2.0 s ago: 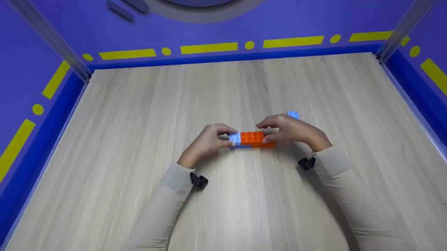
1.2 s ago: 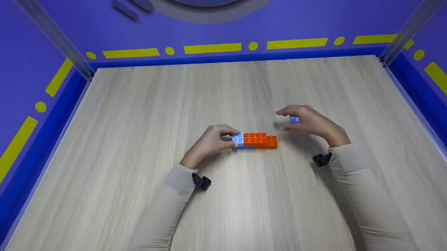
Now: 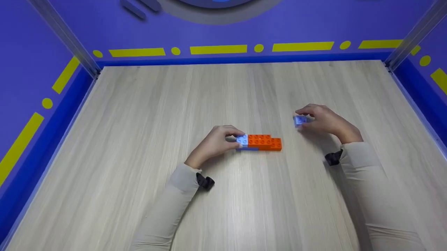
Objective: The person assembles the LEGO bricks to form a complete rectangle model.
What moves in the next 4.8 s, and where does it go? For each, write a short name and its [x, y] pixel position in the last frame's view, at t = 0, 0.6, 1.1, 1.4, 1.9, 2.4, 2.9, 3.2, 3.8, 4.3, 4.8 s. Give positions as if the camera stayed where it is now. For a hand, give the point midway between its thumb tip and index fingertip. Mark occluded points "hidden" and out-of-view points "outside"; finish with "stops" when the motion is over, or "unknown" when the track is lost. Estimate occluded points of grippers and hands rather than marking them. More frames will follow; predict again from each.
small light blue LEGO brick: [299, 121] [299, 121] [299, 122] [298, 122] [295, 122] [291, 122] [287, 124] [284, 126] [279, 132] [276, 136] [275, 138]
right hand: [300, 122] [301, 124] [300, 124] [300, 124] [297, 124] [292, 125] [288, 127] [286, 130] [281, 136] [279, 140] [278, 141]

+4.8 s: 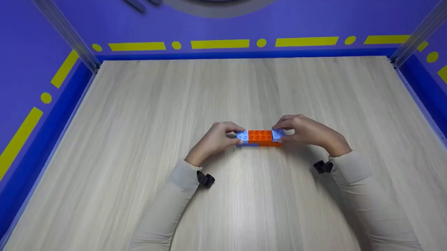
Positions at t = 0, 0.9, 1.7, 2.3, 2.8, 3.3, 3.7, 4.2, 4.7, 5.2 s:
orange and blue LEGO assembly: [259, 138] [259, 138] [259, 138] [259, 138] [259, 138] [259, 138] [258, 136] [255, 126] [253, 118] [252, 113]
small light blue LEGO brick: [277, 135] [277, 136] [276, 136] [276, 136] [277, 137] [277, 137] [276, 134] [272, 123] [270, 114] [269, 110]
left hand: [246, 139] [245, 139] [245, 139] [246, 139] [245, 139] [245, 139] [244, 135] [241, 124] [238, 114] [236, 112]
right hand: [280, 138] [278, 139] [278, 139] [278, 140] [277, 141] [276, 142] [276, 138] [274, 126] [272, 115] [270, 110]

